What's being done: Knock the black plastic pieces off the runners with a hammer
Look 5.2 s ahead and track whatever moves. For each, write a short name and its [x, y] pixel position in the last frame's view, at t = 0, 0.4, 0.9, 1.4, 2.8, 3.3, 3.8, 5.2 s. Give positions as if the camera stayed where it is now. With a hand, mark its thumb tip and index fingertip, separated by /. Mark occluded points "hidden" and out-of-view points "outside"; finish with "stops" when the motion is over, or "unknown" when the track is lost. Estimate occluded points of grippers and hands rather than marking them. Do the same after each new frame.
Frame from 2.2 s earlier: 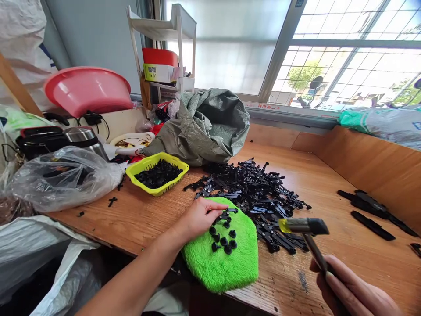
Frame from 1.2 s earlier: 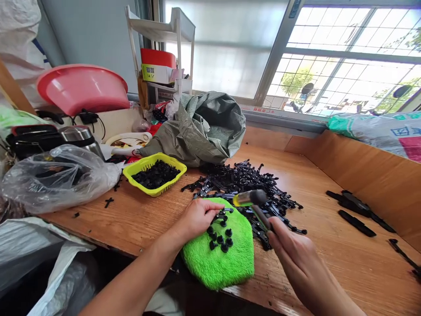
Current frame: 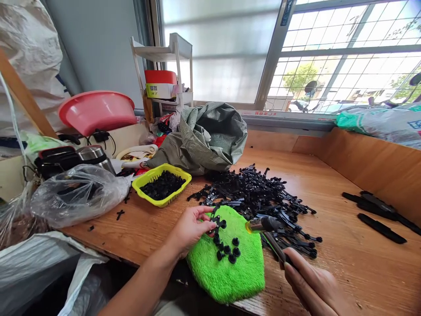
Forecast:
small hammer with yellow tip: [271, 240] [262, 239] [244, 238] [233, 235] hidden hidden hidden hidden
black plastic runner with knobs: [216, 224] [216, 222] [216, 224] [214, 219] [208, 228] [223, 229] [224, 232] [217, 217]
left hand: [219, 225]/[215, 210] [220, 226]/[216, 212] [217, 225]/[215, 212] [218, 226]/[213, 213] [217, 226]/[216, 227] [232, 226]/[232, 230] [231, 229]/[233, 230] [217, 213]/[214, 207]
right hand: [292, 274]/[277, 255] [282, 271]/[269, 253] [263, 258]/[253, 254] [254, 252]/[254, 263] unknown

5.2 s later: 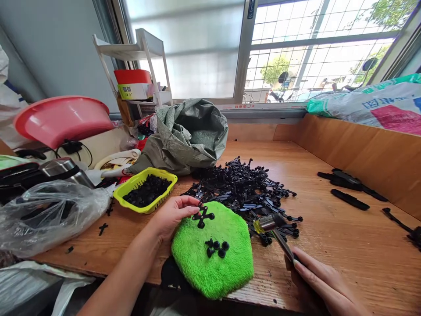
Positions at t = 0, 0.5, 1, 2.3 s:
small hammer with yellow tip: hidden [283, 237] [287, 239] [269, 239]
black plastic runner with knobs: [203, 215] [206, 213] [207, 216] [214, 223]
left hand: [202, 211]/[200, 206] [205, 211]/[209, 204] [210, 216]/[204, 215] [222, 225]/[208, 219]

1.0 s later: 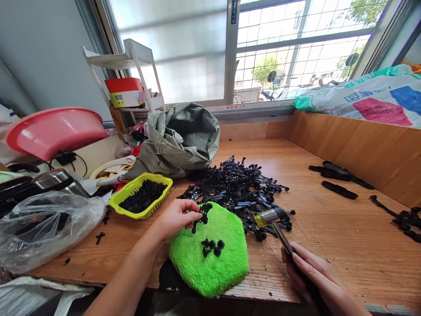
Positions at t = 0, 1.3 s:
small hammer with yellow tip: [279, 232] [262, 233]
black plastic runner with knobs: [201, 216] [208, 222]
left hand: [204, 216]/[199, 215] [215, 223]/[204, 218]
right hand: [294, 251]/[280, 253] [280, 264]/[267, 250]

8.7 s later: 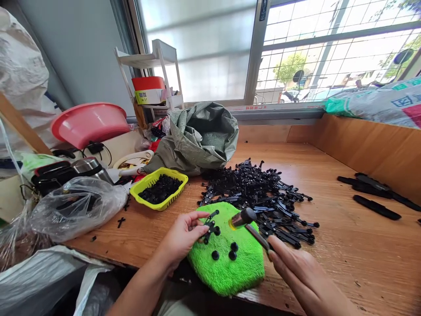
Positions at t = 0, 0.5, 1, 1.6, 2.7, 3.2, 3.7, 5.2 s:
small hammer with yellow tip: [253, 232] [247, 242] [240, 253] [232, 251] [230, 256] hidden hidden hidden
black plastic runner with knobs: [210, 226] [210, 233] [210, 232] [210, 232] [211, 231] [217, 257] [217, 256] [217, 225]
left hand: [213, 227]/[212, 216] [220, 235]/[208, 219] [218, 238]/[210, 220] [217, 238]/[209, 223] [217, 239]/[210, 223] [222, 249]/[222, 249] [221, 248]/[224, 251] [221, 230]/[216, 222]

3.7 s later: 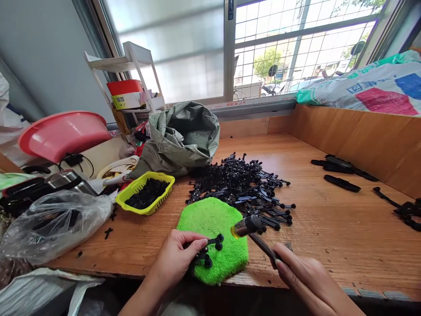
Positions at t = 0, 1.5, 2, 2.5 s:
small hammer with yellow tip: hidden hidden [278, 230] [257, 221]
black plastic runner with knobs: [205, 249] [201, 220] [212, 215] [211, 215]
left hand: [207, 240]/[211, 243] [204, 224]/[201, 217] [215, 217]/[208, 211] [220, 217]/[206, 213]

